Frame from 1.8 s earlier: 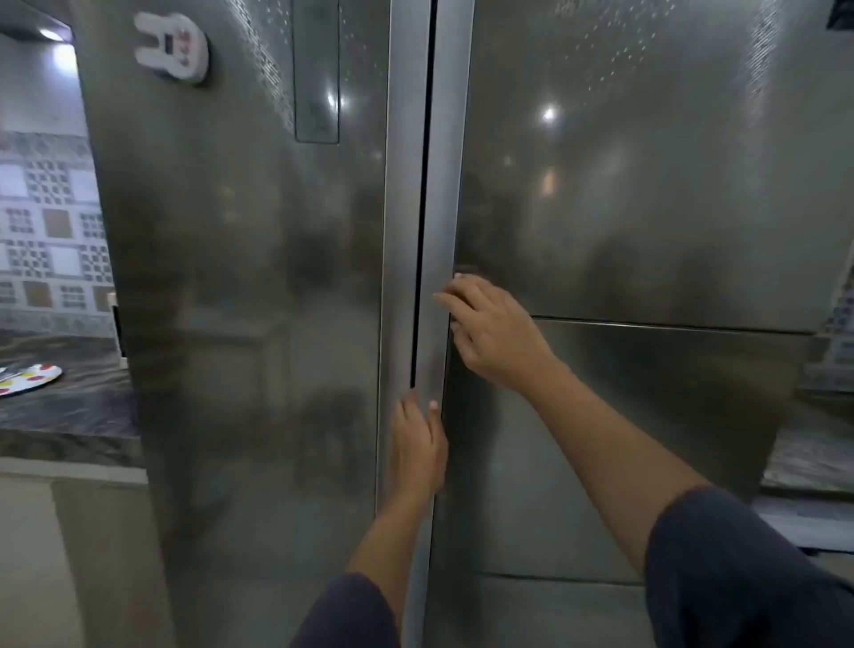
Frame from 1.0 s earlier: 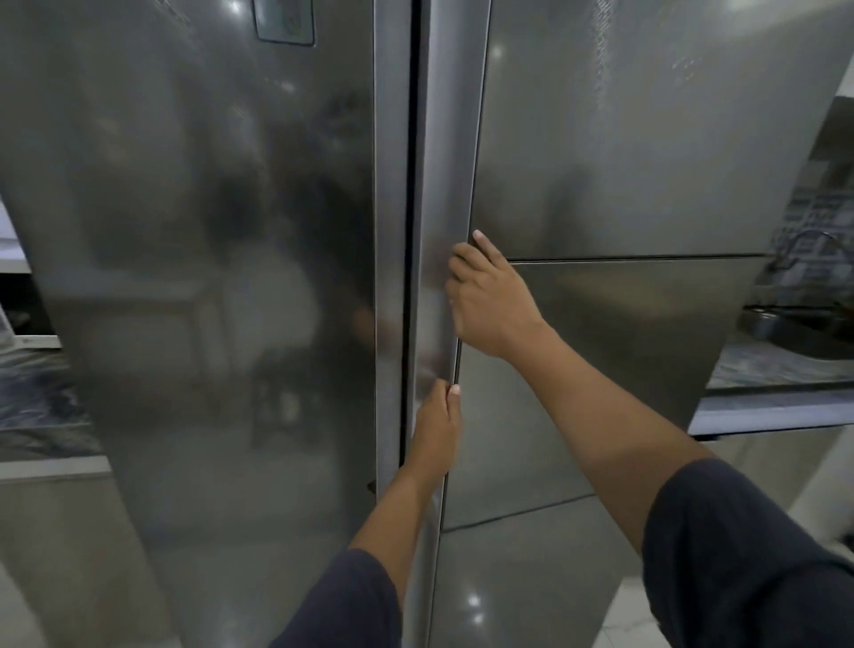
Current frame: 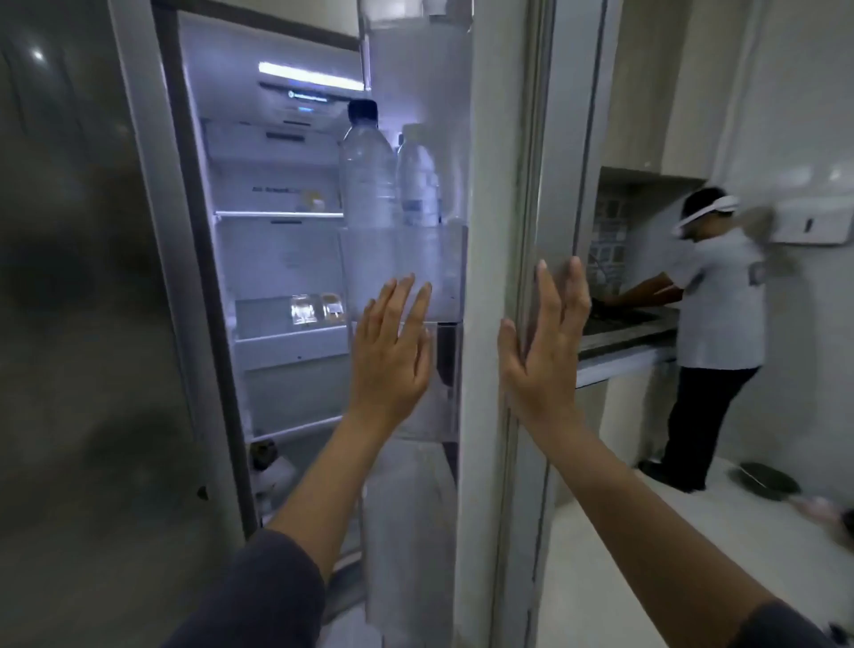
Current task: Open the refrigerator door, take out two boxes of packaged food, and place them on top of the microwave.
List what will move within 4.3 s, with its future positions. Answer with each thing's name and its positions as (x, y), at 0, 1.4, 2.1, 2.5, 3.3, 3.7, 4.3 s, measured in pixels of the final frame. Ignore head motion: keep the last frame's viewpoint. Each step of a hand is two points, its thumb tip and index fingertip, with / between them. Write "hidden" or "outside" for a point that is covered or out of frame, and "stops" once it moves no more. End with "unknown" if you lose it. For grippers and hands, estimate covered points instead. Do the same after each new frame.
steel refrigerator door with bottle racks: (487, 327) (562, 318) (505, 301) stops
clear plastic sandwich box: (332, 307) (332, 307) (332, 307) (332, 307) (341, 308) (341, 309) (350, 313)
left hand: (422, 329)/(422, 286) (614, 293)/(613, 249) (372, 275)/(363, 242) (300, 293)/(284, 282) (321, 313)/(311, 309) (319, 316)/(310, 308) (321, 329)/(306, 317)
right hand: (509, 312)/(544, 260) (662, 339)/(702, 307) (390, 292)/(390, 265) (347, 294)/(353, 282) (342, 310)/(356, 305) (348, 314)/(352, 309) (354, 324)/(361, 315)

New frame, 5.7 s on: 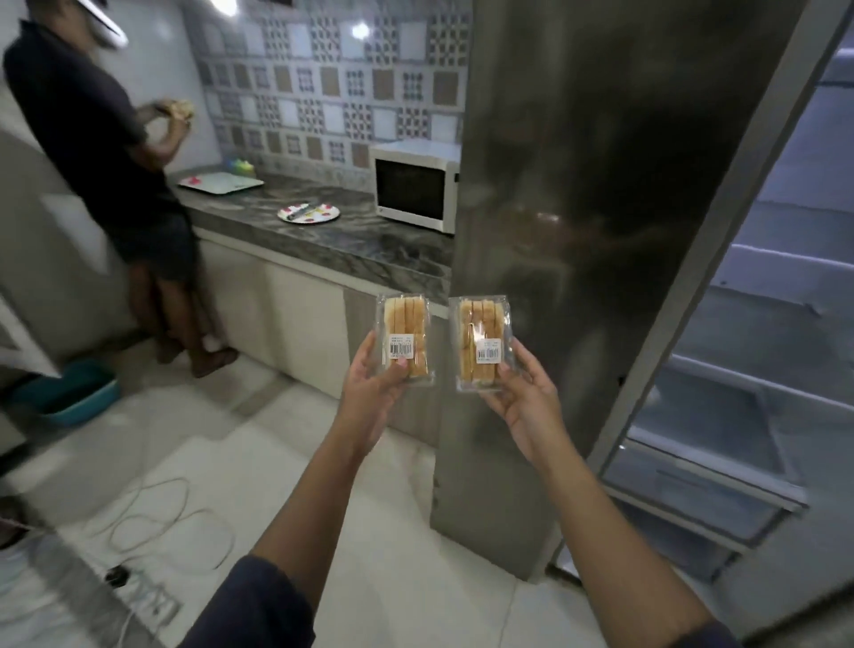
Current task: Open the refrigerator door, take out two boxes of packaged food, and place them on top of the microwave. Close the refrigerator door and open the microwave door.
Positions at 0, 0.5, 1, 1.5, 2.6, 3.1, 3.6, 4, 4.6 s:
clear plastic sandwich box: (404, 338) (251, 242) (305, 177) (374, 131) (411, 136) (397, 130) (397, 130) hidden hidden
clear plastic sandwich box: (482, 342) (312, 234) (348, 178) (407, 126) (425, 130) (410, 128) (410, 128) hidden hidden
left hand: (408, 364)/(387, 332) (251, 261)/(236, 247) (304, 189)/(298, 178) (373, 140)/(373, 134) (406, 135)/(404, 136) (393, 134)/(395, 130) (389, 182)/(399, 179) (375, 234)/(392, 235) (533, 340)/(566, 355)
right hand: (497, 369)/(506, 340) (316, 252)/(330, 238) (353, 188)/(361, 180) (413, 135)/(420, 132) (439, 141)/(441, 145) (428, 147)/(437, 145) (396, 194)/(409, 191) (358, 245)/(376, 246) (488, 378)/(518, 400)

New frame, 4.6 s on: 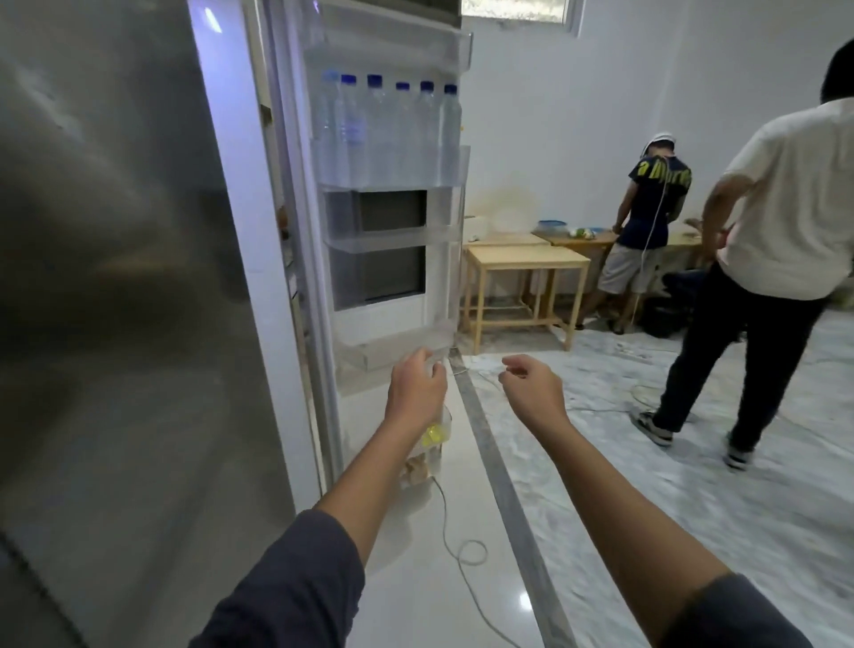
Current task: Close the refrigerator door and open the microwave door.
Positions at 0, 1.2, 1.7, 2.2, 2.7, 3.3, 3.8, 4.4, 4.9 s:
steel refrigerator door with bottle racks: (390, 247) (386, 216) (394, 220) (426, 218) (440, 228) (421, 201) (367, 184) (325, 181) (335, 177)
left hand: (436, 361)/(430, 352) (485, 212)/(481, 202) (461, 214)/(463, 194) (465, 219)/(466, 197) (448, 236)/(441, 210) (435, 201)/(433, 169) (354, 218)/(351, 181) (282, 222)/(270, 181) (293, 236)/(267, 203)
right hand: (503, 368)/(502, 357) (478, 222)/(473, 224) (452, 197)/(443, 202) (467, 212)/(464, 204) (478, 241)/(475, 222) (434, 228)/(421, 208) (355, 214)/(344, 181) (292, 232)/(284, 186) (289, 241)/(277, 200)

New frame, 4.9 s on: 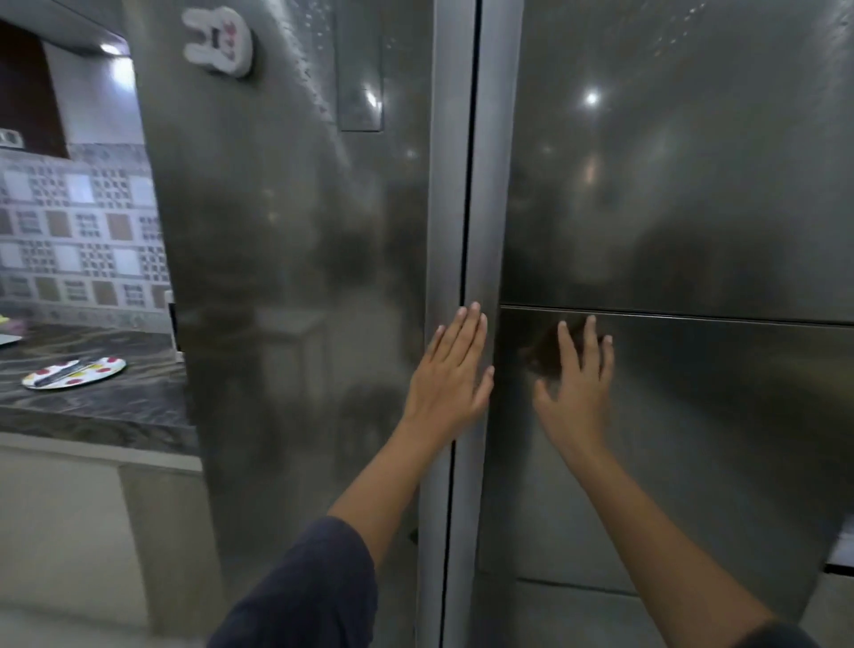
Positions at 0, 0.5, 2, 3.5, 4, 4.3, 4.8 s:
steel refrigerator door with bottle racks: (667, 321) (332, 557) hidden hidden hidden hidden hidden
white microwave door with dark window: hidden outside (192, 322) (208, 341) (163, 341) (140, 347) (129, 350)
left hand: (490, 368)/(479, 317) (51, 419)/(54, 365) (221, 310)/(229, 311) (217, 339)/(210, 348) (135, 362)/(134, 360) (80, 366)/(85, 368) (38, 366)/(46, 378)
right hand: (540, 380)/(564, 325) (129, 425)/(147, 373) (250, 305)/(258, 291) (243, 303)/(250, 301) (121, 322)/(126, 316) (66, 326)/(74, 317) (30, 328)/(41, 316)

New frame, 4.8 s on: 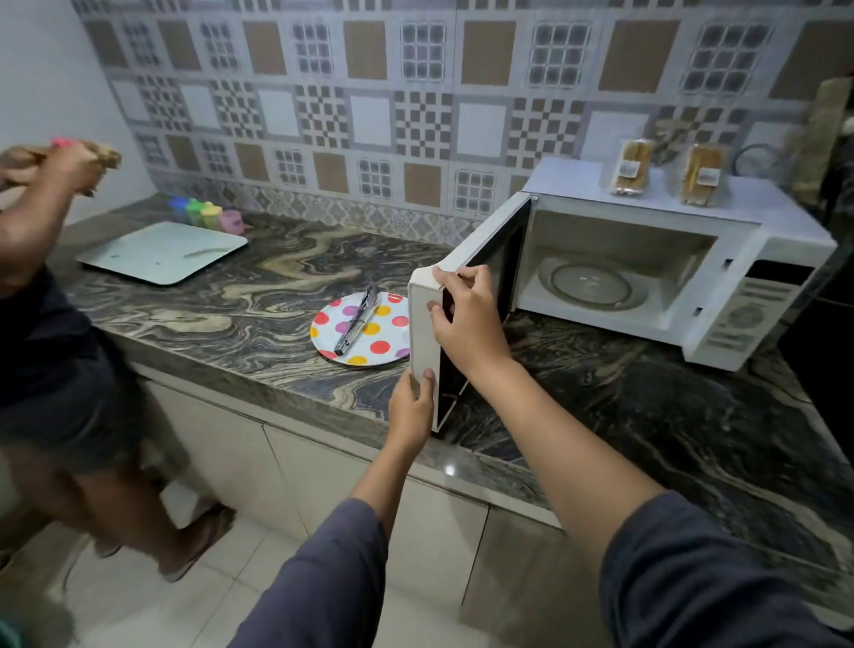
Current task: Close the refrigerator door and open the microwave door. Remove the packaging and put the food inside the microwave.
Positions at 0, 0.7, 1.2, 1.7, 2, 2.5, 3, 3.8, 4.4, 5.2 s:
clear plastic sandwich box: (631, 167) (631, 167) (631, 167) (631, 167) (631, 163) (625, 173) (641, 168) (646, 207) (576, 374) (573, 379)
clear plastic sandwich box: (703, 175) (703, 175) (703, 175) (703, 175) (703, 175) (697, 175) (693, 171) (725, 222) (674, 396) (660, 395)
white microwave door with dark window: (474, 301) (471, 303) (434, 300) stops
left hand: (429, 370)/(428, 384) (410, 348)/(411, 339) (497, 204)/(488, 169) (654, 179)/(637, 159) (642, 151)/(626, 144) (642, 169)/(609, 180) (659, 175)/(630, 173) (657, 225)/(632, 195) (577, 391)/(565, 362) (574, 384)/(555, 370)
right hand: (433, 305)/(436, 272) (437, 304)/(439, 270) (614, 256)/(618, 221) (752, 202)/(757, 179) (732, 175)/(752, 160) (689, 176)/(703, 176) (690, 174)/(704, 168) (721, 235)/(747, 220) (675, 409)/(700, 395) (668, 395)/(691, 375)

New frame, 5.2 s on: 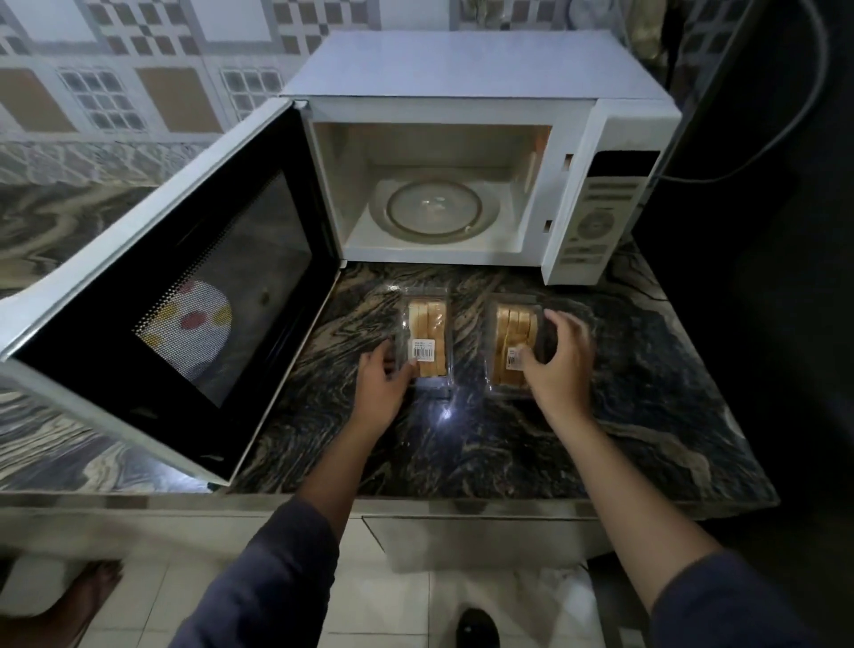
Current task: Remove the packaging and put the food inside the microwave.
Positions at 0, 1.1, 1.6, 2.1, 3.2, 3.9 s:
clear plastic sandwich box: (426, 341) (425, 339) (428, 339) (429, 341) (417, 327) (408, 325)
left hand: (417, 359)/(397, 340) (401, 393)/(394, 378) (409, 396)/(405, 383) (414, 403)/(412, 390) (418, 202)/(427, 208) (411, 209)/(412, 241)
right hand: (521, 347)/(543, 315) (423, 385)/(421, 383) (442, 378)/(430, 387) (440, 377)/(436, 384) (453, 224)/(459, 207) (401, 315)/(434, 300)

